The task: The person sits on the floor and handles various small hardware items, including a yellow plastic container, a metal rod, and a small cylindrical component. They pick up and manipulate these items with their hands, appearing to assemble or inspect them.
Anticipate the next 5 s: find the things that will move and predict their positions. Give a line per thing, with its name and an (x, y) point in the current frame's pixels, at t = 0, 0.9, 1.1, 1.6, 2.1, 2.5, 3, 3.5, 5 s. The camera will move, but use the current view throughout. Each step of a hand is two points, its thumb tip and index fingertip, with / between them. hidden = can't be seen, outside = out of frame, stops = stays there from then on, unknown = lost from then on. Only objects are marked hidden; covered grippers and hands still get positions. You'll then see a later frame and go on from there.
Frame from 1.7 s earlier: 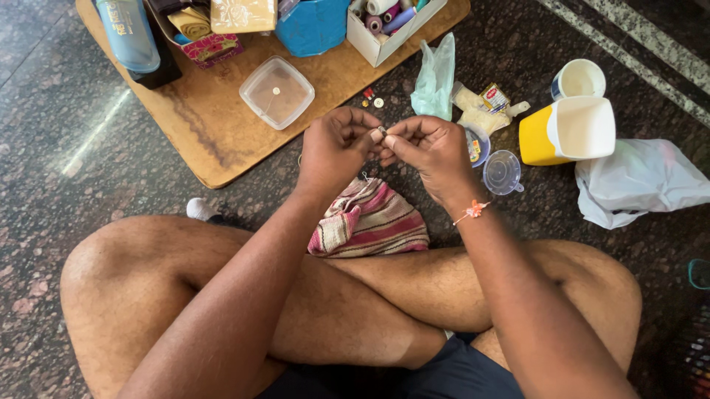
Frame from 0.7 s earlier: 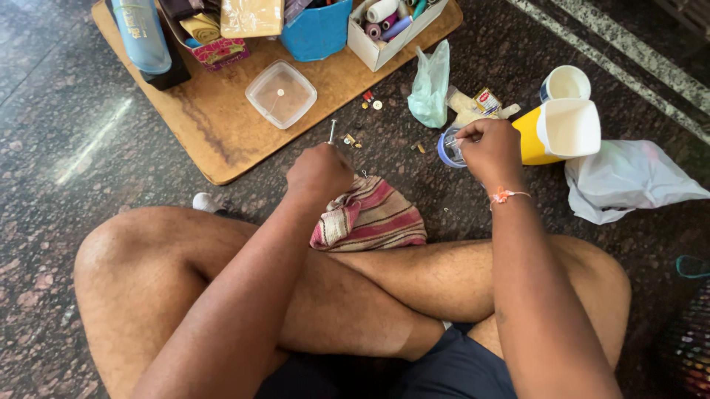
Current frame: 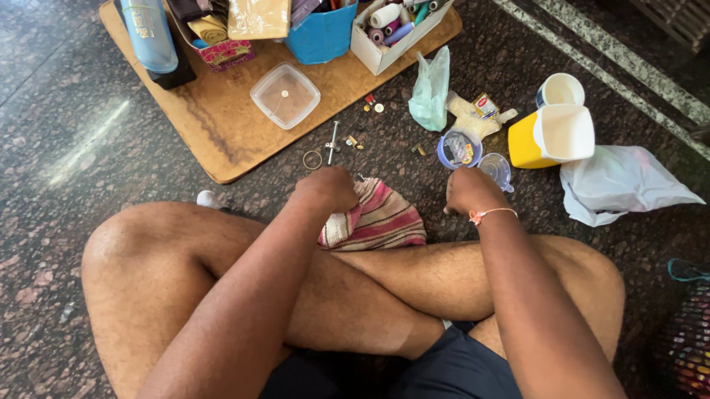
left hand: (345, 199)/(342, 192) (355, 198)/(356, 193) (356, 196)/(354, 193) (353, 197)/(353, 192) (351, 193)/(351, 189) (357, 216)/(359, 209) (362, 210)/(363, 201) (361, 170)/(349, 172) (351, 137)/(354, 135)
right hand: (449, 210)/(454, 202) (422, 152)/(429, 152) (416, 148)/(413, 138) (425, 158)/(412, 154) (446, 139)/(438, 134) (445, 139)/(442, 134) (429, 176)/(429, 173) (410, 173)/(414, 161) (402, 161)/(399, 151)

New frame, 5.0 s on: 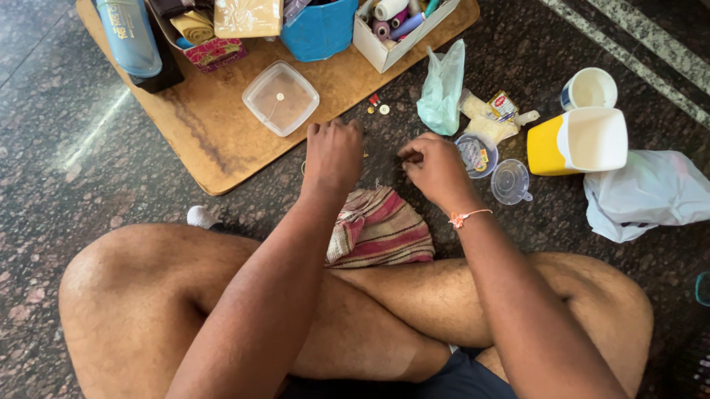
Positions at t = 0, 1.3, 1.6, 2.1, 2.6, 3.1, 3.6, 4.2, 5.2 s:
gold metal clasp piece: hidden (400, 164) (411, 146) (415, 136) (414, 137) (418, 138) (419, 139) stops
gold metal clasp piece: hidden (415, 165) (418, 155) (425, 138) stops
left hand: (348, 140)/(352, 138) (386, 162)/(403, 148) (400, 152)/(410, 130) (410, 148)/(414, 121) (408, 149)/(412, 123) (412, 151)/(414, 124) (413, 151)/(414, 128) (416, 152)/(418, 133) (415, 150)/(420, 138)
right hand: (406, 166)/(402, 156) (425, 173)/(427, 161) (438, 153)/(440, 140) (430, 153)/(433, 131) (428, 153)/(435, 131) (424, 156)/(432, 130) (425, 155)/(431, 133) (429, 153)/(434, 136) (427, 155)/(437, 136)

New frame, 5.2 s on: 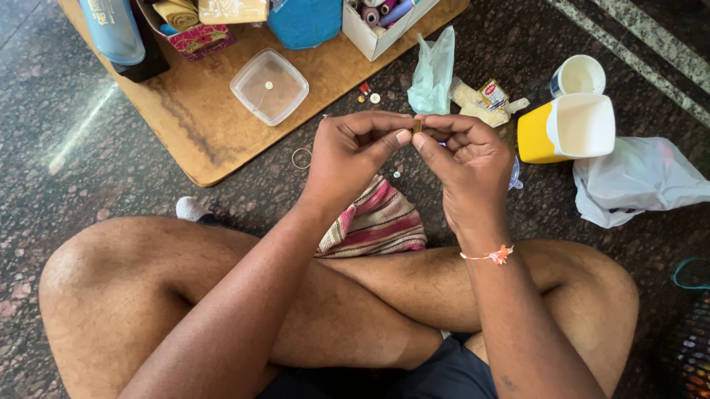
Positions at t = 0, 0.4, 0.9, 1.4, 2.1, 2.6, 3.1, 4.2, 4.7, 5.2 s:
gold metal clasp piece: (416, 126) (412, 125) (411, 127) (414, 128) (409, 124) (403, 116) (408, 118) (412, 123) stops
left hand: (407, 136)/(412, 123) (405, 133)/(408, 113) (404, 135)/(410, 113) (406, 135)/(409, 123) (414, 138)/(414, 118) (397, 126)/(393, 119) (401, 126)/(404, 108) (404, 132)/(410, 116) stops

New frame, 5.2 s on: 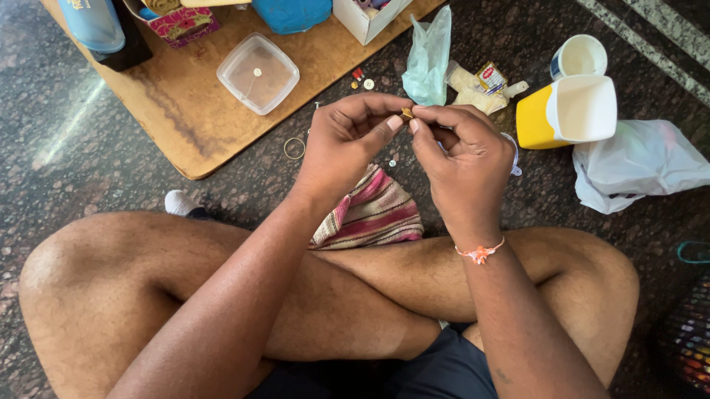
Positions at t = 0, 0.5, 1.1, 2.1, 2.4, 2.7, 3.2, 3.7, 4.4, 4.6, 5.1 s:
gold metal clasp piece: (405, 114) (406, 113) (406, 113) hidden hidden (397, 101) (394, 98) (392, 102) (401, 109) stops
gold metal clasp piece: (414, 115) (415, 115) hidden (422, 100) (414, 98) (413, 98) hidden hidden (420, 116) stops
left hand: (399, 122)/(408, 104) (397, 121)/(406, 106) (399, 119)/(407, 100) (393, 114)/(403, 94) (397, 118)/(406, 101) (394, 114)/(397, 84) (394, 113)/(392, 85) (394, 109)/(390, 96) (401, 121)/(400, 93) (405, 127)/(402, 98) (407, 127)/(407, 97)
right hand: (416, 123)/(419, 112) (417, 126)/(431, 109) (416, 123)/(431, 111) (418, 122)/(420, 113) (413, 122)/(414, 111) (416, 122)/(417, 110) (442, 110)/(455, 82) (518, 83)/(522, 71) (417, 131)/(425, 99) (416, 131)/(420, 102) (412, 132)/(417, 102)

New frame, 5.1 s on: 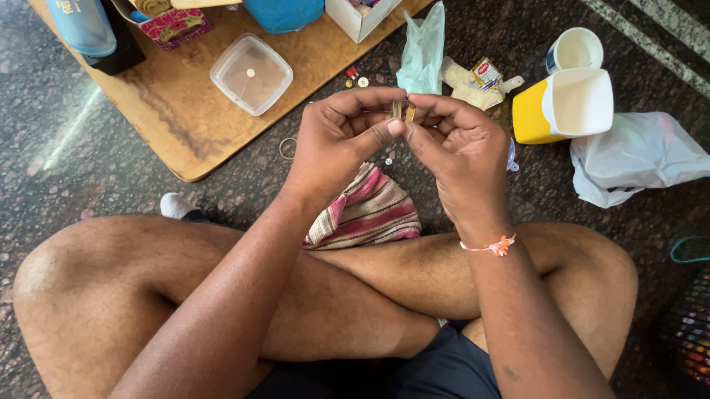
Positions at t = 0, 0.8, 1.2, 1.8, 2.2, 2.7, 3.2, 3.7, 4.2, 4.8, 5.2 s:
gold metal clasp piece: (409, 114) (401, 113) (397, 111) (394, 115) (404, 113) (412, 118) (413, 115) (406, 102) (403, 100) stops
thin metal pin: hidden hidden hidden hidden (461, 161) (467, 165) (458, 146) (412, 125) (404, 121) stops
left hand: (400, 125)/(400, 95) (392, 120)/(396, 100) (390, 120)/(393, 102) (385, 126)/(388, 104) (396, 126)/(394, 101) (399, 133)/(401, 101) (403, 132)/(402, 100) (394, 121)/(393, 91) stops
right hand: (406, 130)/(411, 100) (428, 122)/(430, 98) (496, 183)/(505, 181) (481, 175)/(486, 182) (468, 172)/(460, 151) (481, 167)/(482, 154) (472, 152)/(471, 139) (421, 139)/(427, 132) (409, 135)/(420, 139) (410, 133)/(418, 133) (407, 131)/(417, 132)

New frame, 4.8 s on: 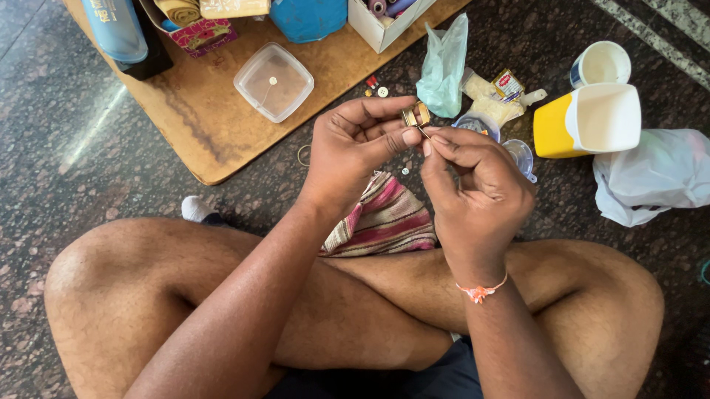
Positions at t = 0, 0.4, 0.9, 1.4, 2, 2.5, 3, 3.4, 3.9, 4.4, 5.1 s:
left hand: (410, 133)/(408, 102) (411, 134)/(409, 103) (411, 135)/(410, 103) (412, 135)/(408, 105) (415, 133)/(415, 101) (410, 129)/(410, 95) (412, 130)/(411, 100) (417, 137)/(416, 106) stops
right hand: (429, 147)/(437, 146) (427, 144)/(436, 146) (426, 142)/(436, 146) (427, 141)/(438, 144) (429, 137)/(439, 143) (422, 140)/(424, 132) (423, 139)/(430, 134) (429, 138)/(436, 133) (433, 140)/(436, 135) (430, 142)/(433, 137) (431, 139)/(446, 133)

